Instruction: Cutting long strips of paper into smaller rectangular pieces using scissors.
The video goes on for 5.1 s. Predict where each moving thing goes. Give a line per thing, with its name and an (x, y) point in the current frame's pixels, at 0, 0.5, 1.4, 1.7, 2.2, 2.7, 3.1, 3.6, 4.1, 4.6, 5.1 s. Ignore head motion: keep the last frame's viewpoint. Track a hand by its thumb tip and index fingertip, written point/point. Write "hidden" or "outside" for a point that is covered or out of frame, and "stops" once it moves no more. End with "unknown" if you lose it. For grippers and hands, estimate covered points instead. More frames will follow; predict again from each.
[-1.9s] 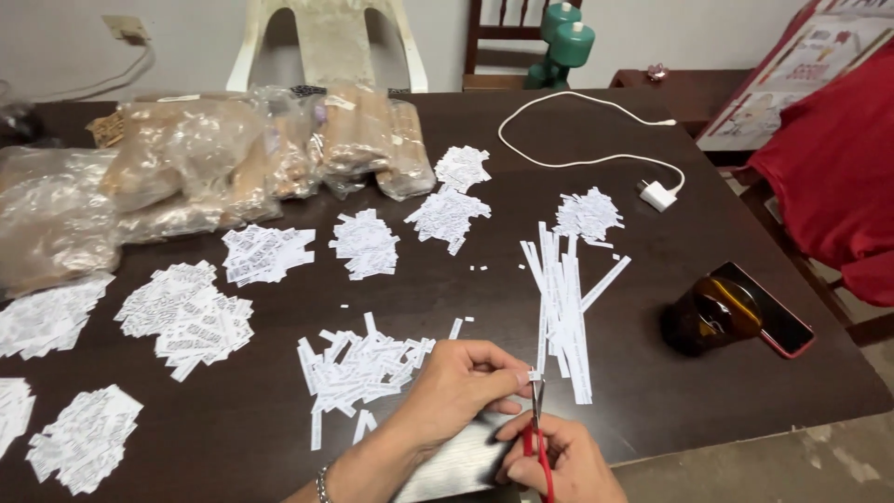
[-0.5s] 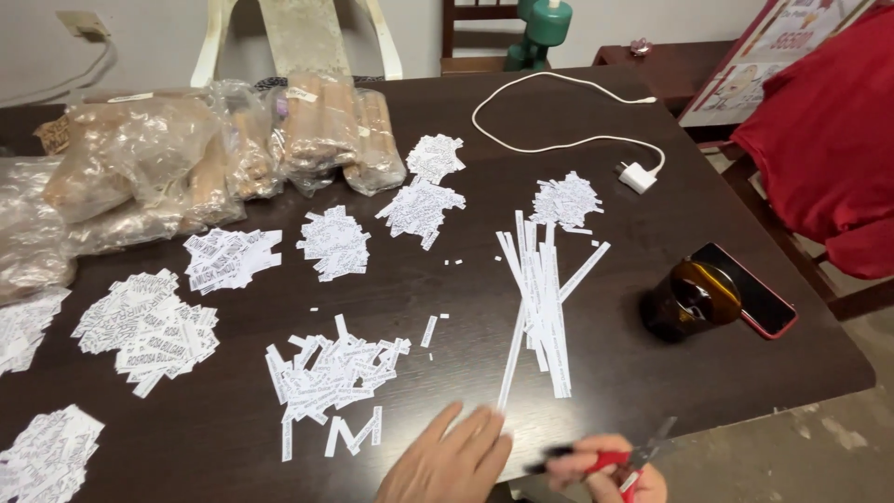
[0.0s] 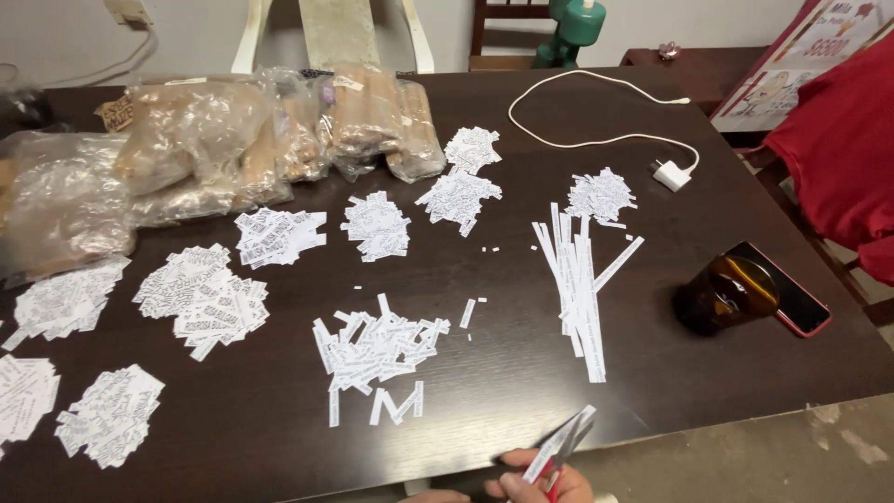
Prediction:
red-handled scissors: (555, 468) (551, 420) (501, 391) (470, 424) (510, 422) (577, 394) (572, 376) (452, 419) (441, 408) (504, 365) (421, 423)
printed paper strip: (548, 450) (407, 488) (332, 467) (330, 402) (417, 382) (429, 377) (425, 379) (387, 382) (335, 395) (357, 395) (360, 391)
right hand: (504, 476)/(506, 455) (491, 436)/(489, 417) (443, 396)/(453, 388) (457, 462)/(437, 448) (480, 465)/(480, 448) (527, 403)/(523, 395) (520, 385)/(525, 376) (426, 461)/(421, 449) (415, 440)/(413, 440) (451, 378)/(463, 361) (396, 467)/(387, 457)

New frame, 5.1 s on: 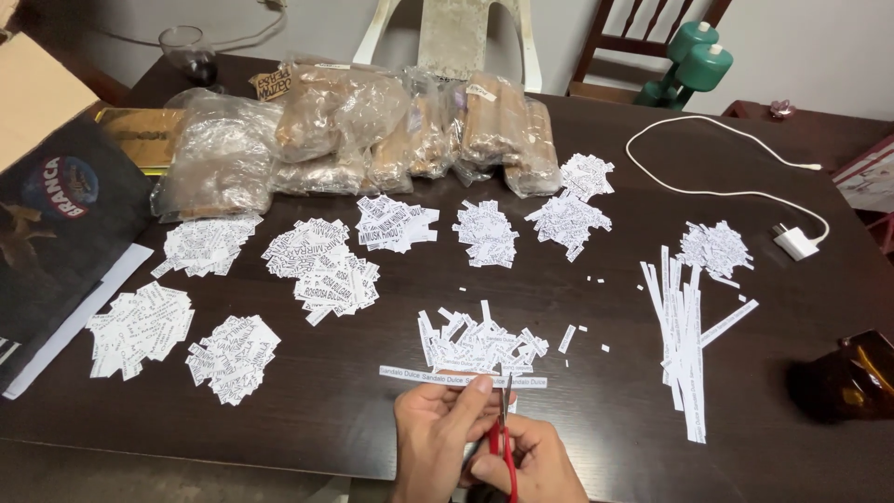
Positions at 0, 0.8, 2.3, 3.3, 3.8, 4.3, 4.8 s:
red-handled scissors: (501, 426) (582, 396) (572, 401) (507, 434) (578, 451) (709, 487) (706, 494)
printed paper strip: (461, 380) (461, 391) (476, 401) (507, 391) hidden hidden hidden
left hand: (488, 376)/(497, 389) (492, 396)/(505, 385) (498, 403)/(508, 396) (487, 391)/(494, 409) (513, 425)/(467, 463) (607, 472)/(578, 380) (606, 491)/(577, 385)
right hand: (472, 462)/(463, 451) (525, 397)/(540, 381) (515, 403)/(530, 383) (475, 465)/(464, 454) (569, 465)/(539, 486) (704, 486)/(647, 492) (683, 501)/(645, 498)

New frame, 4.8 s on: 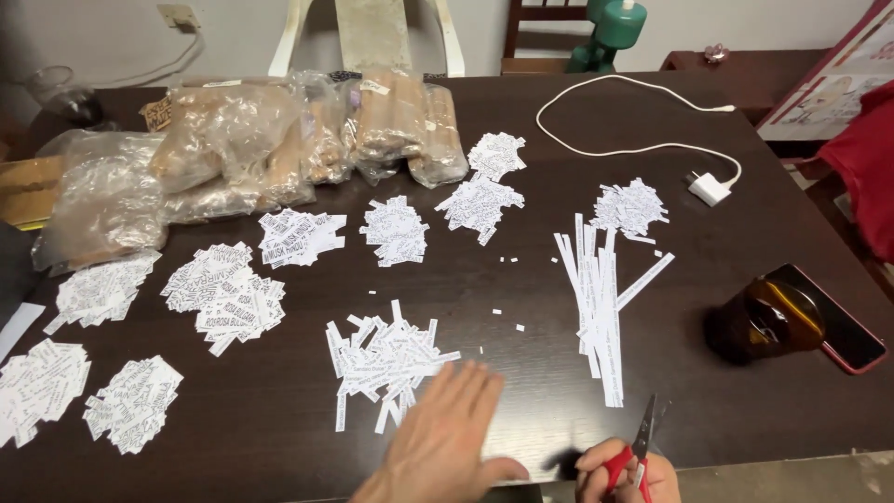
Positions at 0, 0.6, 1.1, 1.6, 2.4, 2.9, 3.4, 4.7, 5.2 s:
red-handled scissors: (637, 456) (725, 493) (727, 501) outside (590, 447) (549, 403) (545, 374) (571, 369) (602, 356)
printed paper strip: (637, 286) (637, 286) (637, 286) (645, 383) (513, 466) (403, 446) (422, 360) (466, 328) (438, 340)
left hand: (532, 472)/(496, 371) (595, 472)/(605, 383) (640, 452)/(646, 368) outside/(655, 405) (490, 492)/(488, 487) (370, 479)/(363, 474) (471, 461)/(462, 417) (508, 336)/(518, 334) (475, 340)/(487, 334)
right hand: (614, 466)/(584, 469) (708, 497)/(657, 492) outside/(655, 481) outside/(690, 502) (521, 452)/(533, 434) (486, 418)/(496, 401) (483, 381)/(497, 365) (528, 376)/(528, 372) (542, 358)/(552, 347)

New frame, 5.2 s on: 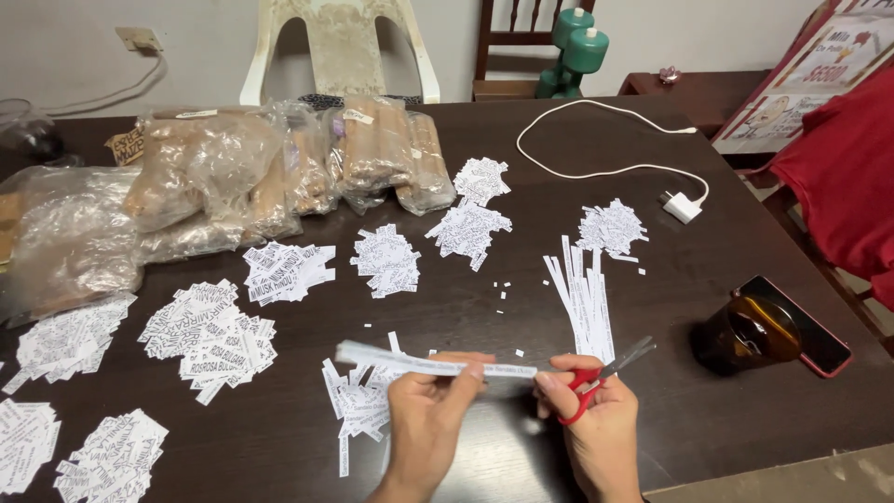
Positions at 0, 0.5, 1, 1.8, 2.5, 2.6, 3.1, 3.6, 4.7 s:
red-handled scissors: (601, 374) (464, 434) (441, 439) (433, 459) (426, 451) (438, 441) (501, 394) (422, 459) (502, 396)
printed paper strip: (440, 367) (402, 390) (345, 414) (338, 412) (351, 426) (345, 429) (381, 426) (385, 425) (403, 415)
left hand: (480, 366)/(490, 360) (438, 384)/(452, 390) (401, 401)/(417, 403) (359, 406)/(383, 408) (383, 417)/(403, 427) (384, 417)/(403, 427) (373, 429)/(386, 418) (383, 426)/(399, 427) (379, 430)/(386, 447)
right hand: (543, 379)/(552, 367) (436, 477)/(426, 462) (409, 468)/(409, 468) (409, 502)/(399, 482) (394, 485)/(394, 488) (408, 464)/(409, 472) (445, 411)/(454, 394) outside/(385, 494) (452, 418)/(455, 403)

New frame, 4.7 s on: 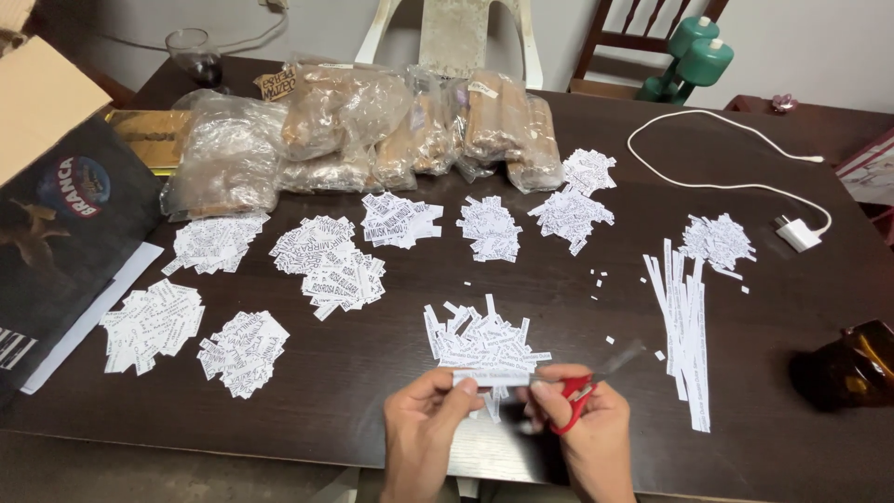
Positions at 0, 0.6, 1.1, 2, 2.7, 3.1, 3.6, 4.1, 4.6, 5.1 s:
red-handled scissors: (587, 383) (502, 421) (537, 421) (678, 419) (791, 473) outside outside (652, 446) (676, 423) (818, 411)
printed paper strip: (492, 377) (503, 374) (483, 377) (539, 385) hidden hidden hidden hidden hidden hidden
printed paper strip: hidden hidden hidden hidden hidden hidden (668, 441) (582, 421) (562, 382) (724, 344)
printed paper strip: hidden hidden hidden hidden hidden hidden (763, 412) (646, 419) (624, 388) (718, 392)
left hand: (473, 383)/(477, 400) (486, 381)/(492, 401) (481, 375)/(489, 390) (540, 389)/(535, 401) (587, 458)/(548, 374) (707, 495)/(703, 464) (657, 469)/(661, 496) (566, 406)/(543, 392) (498, 354)/(478, 341) (625, 436)/(612, 432)
right hand: (535, 391)/(537, 379) (470, 452)/(463, 442) (526, 431)/(501, 466) (673, 436)/(619, 425) (769, 488)/(717, 461) outside outside/(626, 481) (609, 434)/(617, 432) (631, 411)/(640, 410) (750, 393)/(760, 391)

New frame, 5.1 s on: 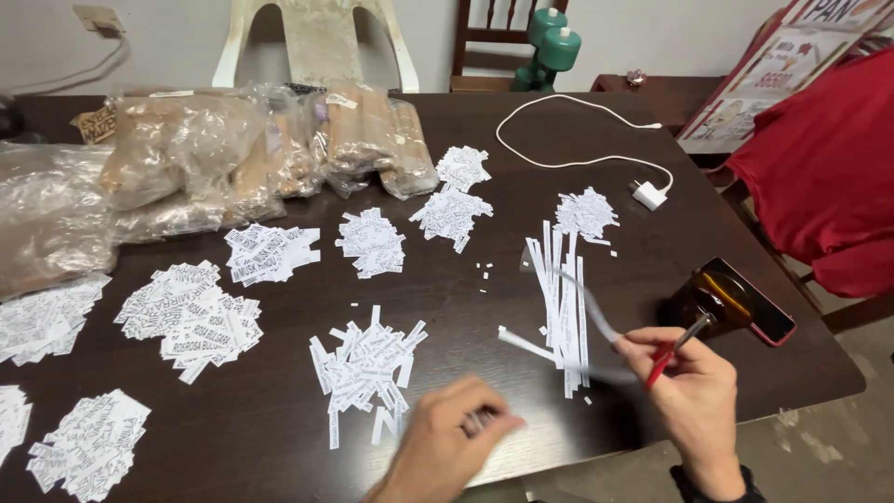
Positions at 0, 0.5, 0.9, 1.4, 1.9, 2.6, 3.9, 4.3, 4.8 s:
red-handled scissors: (670, 349) (542, 358) (508, 353) (463, 408) (505, 407) (418, 422) (405, 432) (404, 424) (461, 376)
printed paper strip: (592, 307) (406, 392) (343, 370) (361, 389) (388, 375) (336, 388) (323, 389) (340, 394) (337, 408)
printed paper strip: (566, 362) (526, 371) stops
left hand: (517, 418)/(507, 417) (473, 378)/(480, 381) (384, 360)/(395, 366) (402, 372)/(399, 389) (436, 366)/(433, 379) (379, 371)/(387, 377) (355, 375)/(373, 375) (372, 382)/(384, 392) (383, 394)/(392, 396)
right hand: (619, 347)/(626, 343) (489, 378)/(502, 366) (468, 374)/(471, 369) (439, 447)/(433, 428) (481, 411)/(476, 408) (401, 466)/(388, 454) (401, 474)/(374, 461) (380, 466)/(372, 462) (407, 396)/(418, 378)

